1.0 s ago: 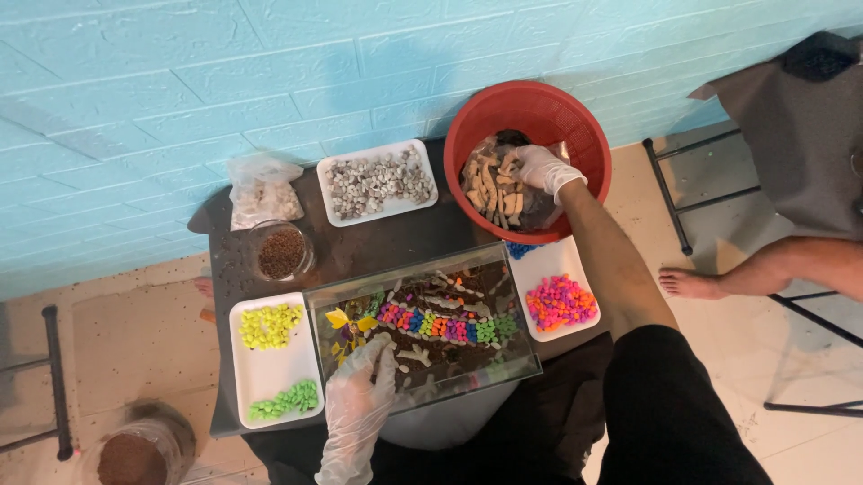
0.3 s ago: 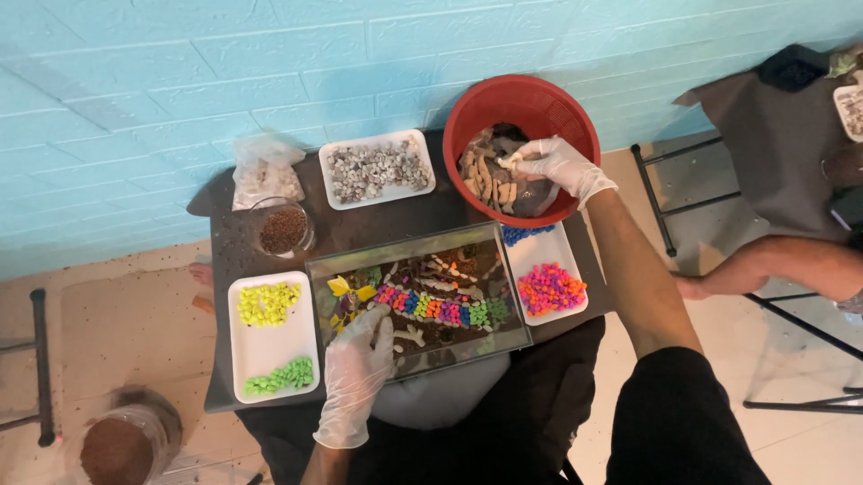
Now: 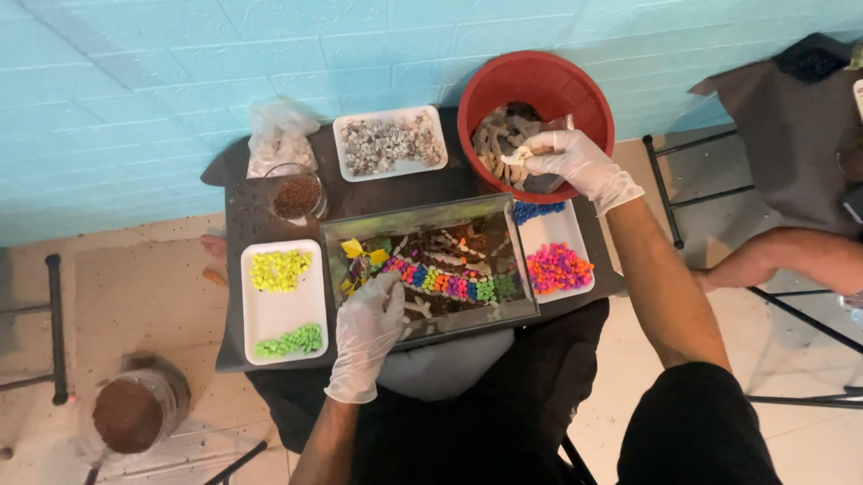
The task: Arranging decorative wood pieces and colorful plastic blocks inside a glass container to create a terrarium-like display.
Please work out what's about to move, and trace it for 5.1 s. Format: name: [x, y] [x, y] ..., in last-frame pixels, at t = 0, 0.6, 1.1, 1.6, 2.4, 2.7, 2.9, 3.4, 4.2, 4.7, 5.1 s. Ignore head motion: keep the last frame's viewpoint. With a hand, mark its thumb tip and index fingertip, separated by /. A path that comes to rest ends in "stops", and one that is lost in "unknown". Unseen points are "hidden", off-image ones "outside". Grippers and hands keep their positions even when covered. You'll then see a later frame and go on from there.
small pale branched wood piece: [515, 158] [386, 299] [353, 322] [353, 313] [402, 267] [397, 267] [396, 267] hidden hidden hidden hidden
left hand: [399, 285]/[399, 275] [395, 290]/[388, 259] [394, 293]/[395, 281] [393, 287]/[391, 278] [377, 286]/[382, 275] stops
right hand: [519, 163]/[518, 146] [416, 275]/[411, 259] [394, 283]/[388, 276] [391, 285]/[391, 272] [422, 255]/[425, 249] [421, 255]/[420, 250] [422, 259]/[422, 252] [410, 255]/[417, 253] [389, 250]/[403, 252] [389, 254]/[402, 252] [394, 259]/[411, 249]

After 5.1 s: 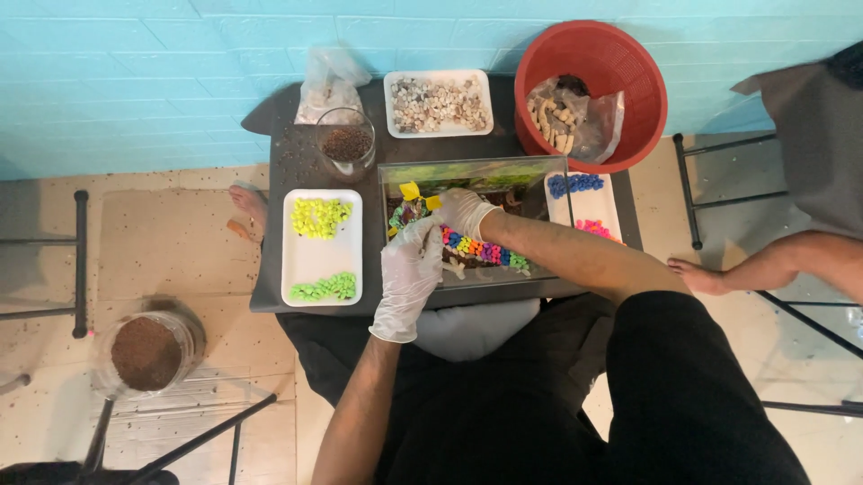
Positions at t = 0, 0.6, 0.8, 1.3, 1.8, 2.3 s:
right hand: [428, 219]/[443, 213] [477, 229]/[482, 224] [491, 232]/[495, 225] stops

